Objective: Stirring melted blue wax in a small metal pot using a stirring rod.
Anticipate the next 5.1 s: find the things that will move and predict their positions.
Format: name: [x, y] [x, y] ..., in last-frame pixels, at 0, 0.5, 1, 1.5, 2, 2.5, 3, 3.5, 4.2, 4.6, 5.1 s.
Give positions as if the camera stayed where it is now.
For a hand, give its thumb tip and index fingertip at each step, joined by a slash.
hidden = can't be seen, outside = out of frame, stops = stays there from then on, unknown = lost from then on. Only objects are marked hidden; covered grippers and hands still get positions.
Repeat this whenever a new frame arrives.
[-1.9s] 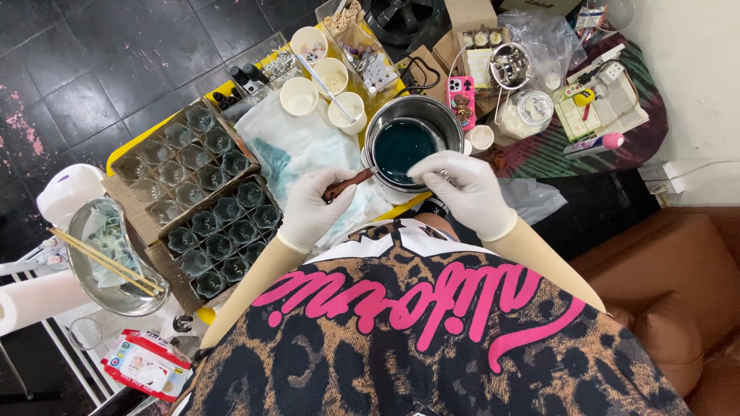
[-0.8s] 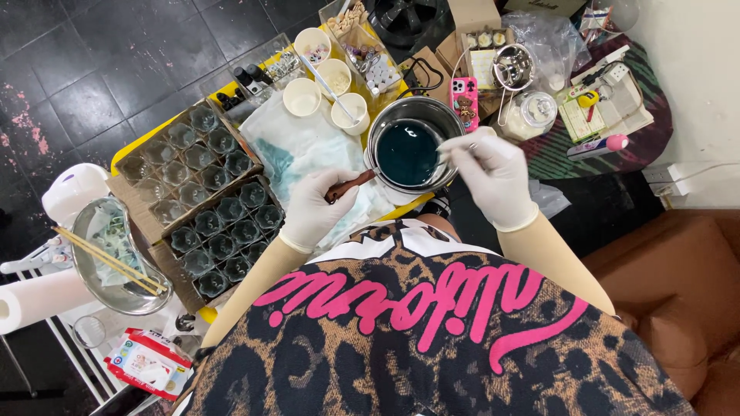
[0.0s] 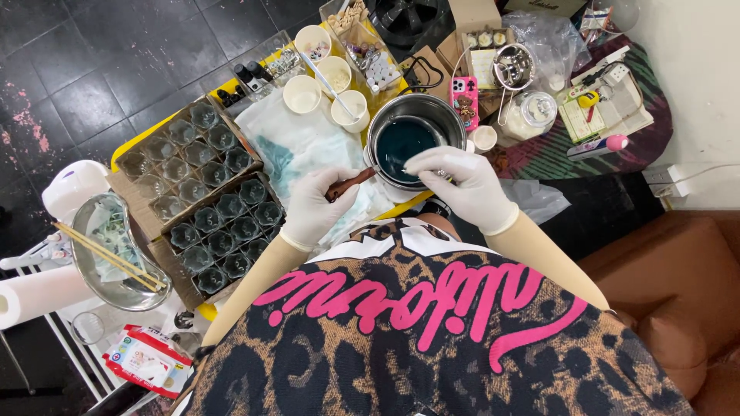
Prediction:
thin metal stirring rod: [421, 171] [425, 173] [440, 164] [454, 150] [442, 143] [425, 152] [419, 156] [430, 154] [419, 159] [432, 154] [443, 143]
right hand: [423, 176]/[414, 169] [426, 175]/[418, 170] [443, 163]/[433, 155] [457, 151]/[446, 139] [447, 147]/[440, 134] [429, 159]/[419, 150] [423, 159]/[412, 152] [434, 155]/[422, 147] [420, 162]/[410, 155] [433, 156]/[422, 148] [445, 143]/[436, 134]

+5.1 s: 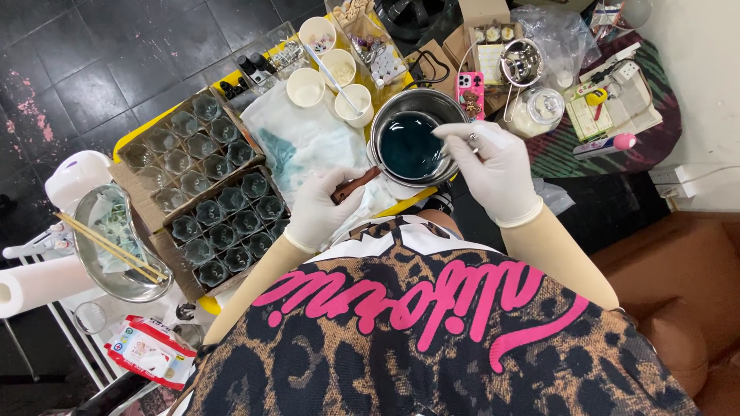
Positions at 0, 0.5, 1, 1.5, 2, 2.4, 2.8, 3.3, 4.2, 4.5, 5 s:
thin metal stirring rod: [449, 141] [449, 139] [443, 137] [421, 154] [442, 155] [440, 139] [422, 168] [443, 160] [434, 140] [448, 156] [451, 144]
left hand: [362, 191]/[361, 177] [362, 191]/[362, 176] [362, 191]/[363, 176] [361, 192]/[362, 178] [360, 193]/[372, 186] [366, 197]/[369, 195] [363, 195]/[362, 198] stops
right hand: [450, 140]/[442, 131] [452, 139]/[443, 128] [443, 138]/[436, 128] [422, 160]/[412, 151] [444, 158]/[433, 152] [443, 142]/[434, 133] [425, 175]/[414, 165] [447, 159]/[434, 153] [439, 147]/[429, 136] [451, 155]/[441, 146] [456, 141]/[447, 133]

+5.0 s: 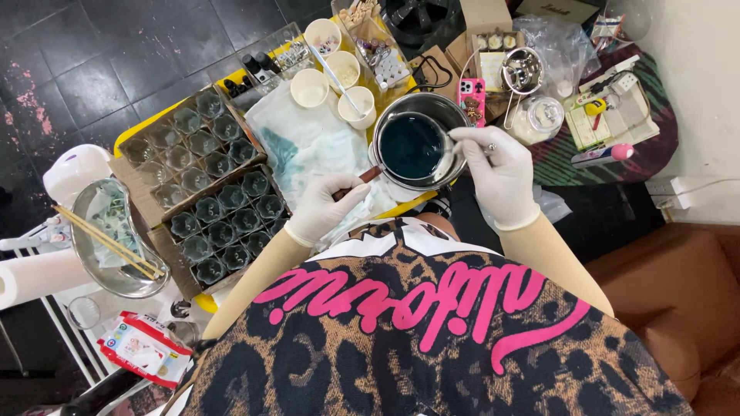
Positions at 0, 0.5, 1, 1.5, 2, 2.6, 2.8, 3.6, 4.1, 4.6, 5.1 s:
thin metal stirring rod: [458, 147] [460, 147] [456, 137] [467, 147] [488, 132] [471, 136] [466, 139] [496, 130] [471, 147] [469, 137] [437, 152]
right hand: [464, 144]/[455, 136] [469, 144]/[460, 135] [466, 138]/[456, 132] [491, 134]/[477, 129] [552, 121]/[536, 113] [495, 123]/[482, 117] [507, 118]/[491, 115] [561, 118]/[544, 112] [493, 131]/[480, 126] [490, 129]/[478, 122] [436, 158]/[426, 149]

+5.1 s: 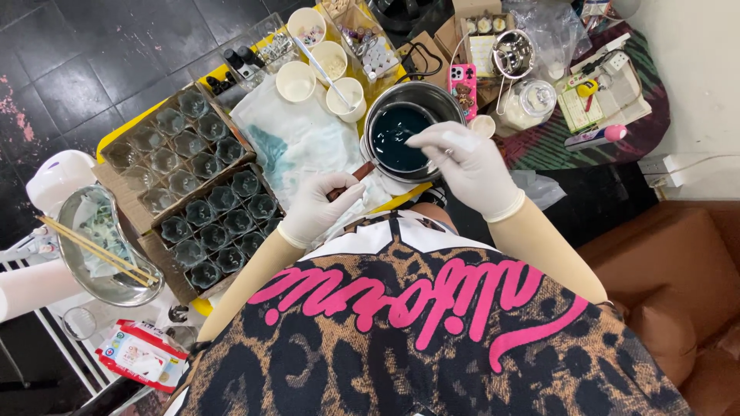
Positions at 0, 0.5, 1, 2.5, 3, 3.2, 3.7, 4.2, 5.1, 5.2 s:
thin metal stirring rod: [425, 144] [426, 142] [414, 143] [419, 171] [427, 170] [425, 157] [430, 159] [451, 133] [411, 141] [420, 132]
left hand: [361, 190]/[361, 197] [362, 191]/[361, 197] [360, 191]/[360, 197] [358, 189]/[359, 196] [361, 186]/[361, 194] [361, 187]/[361, 193] [358, 188]/[362, 188] [344, 182]/[346, 174] [326, 180]/[329, 184] [321, 182]/[326, 184]
right hand: [425, 151]/[414, 142] [422, 146]/[415, 140] [413, 149]/[403, 141] [420, 177]/[410, 167] [430, 171]/[421, 164] [426, 163]/[417, 154] [435, 159]/[423, 156] [454, 133]/[438, 129] [418, 149]/[405, 147] [426, 138]/[412, 137]

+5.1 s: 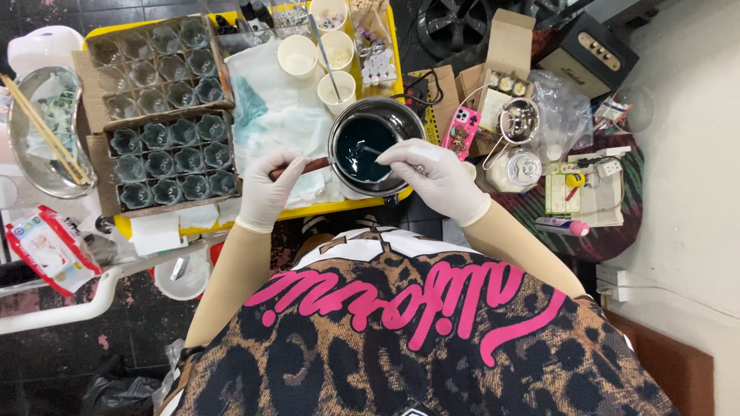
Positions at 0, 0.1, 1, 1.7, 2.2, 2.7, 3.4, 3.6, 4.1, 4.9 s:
thin metal stirring rod: [391, 157] [402, 153] [401, 153] [371, 171] [380, 166] [387, 170] [374, 168] [390, 151] [392, 145] [393, 160]
left hand: [302, 162]/[304, 167] [297, 162]/[302, 165] [296, 175]/[298, 173] stops
right hand: [394, 166]/[383, 160] [405, 160]/[393, 154] [399, 150]/[389, 140] [368, 173]/[360, 164] [382, 166]/[370, 162] [400, 157]/[383, 159] [379, 166]/[367, 169] [404, 152]/[392, 148] [402, 143]/[389, 136] [406, 145]/[392, 143]

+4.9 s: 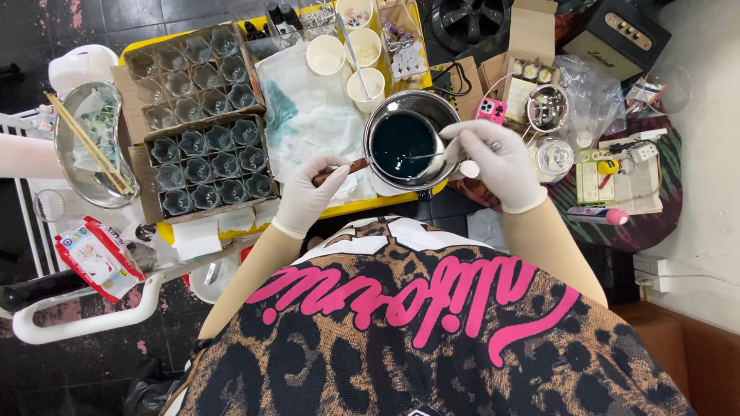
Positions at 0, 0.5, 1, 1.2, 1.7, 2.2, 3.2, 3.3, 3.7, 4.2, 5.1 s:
thin metal stirring rod: [449, 153] [437, 157] [432, 148] [452, 141] [457, 139] [459, 140] [449, 148] [463, 137] [436, 136] [434, 143] [437, 149]
right hand: [463, 137]/[447, 135] [442, 147]/[426, 145] [439, 139]/[423, 135] [468, 118]/[451, 115] [474, 112]/[457, 111] [480, 104]/[461, 109] [469, 116]/[448, 122] [485, 105]/[466, 110] [445, 130]/[431, 128] [440, 136]/[428, 138] [452, 145]/[432, 144]

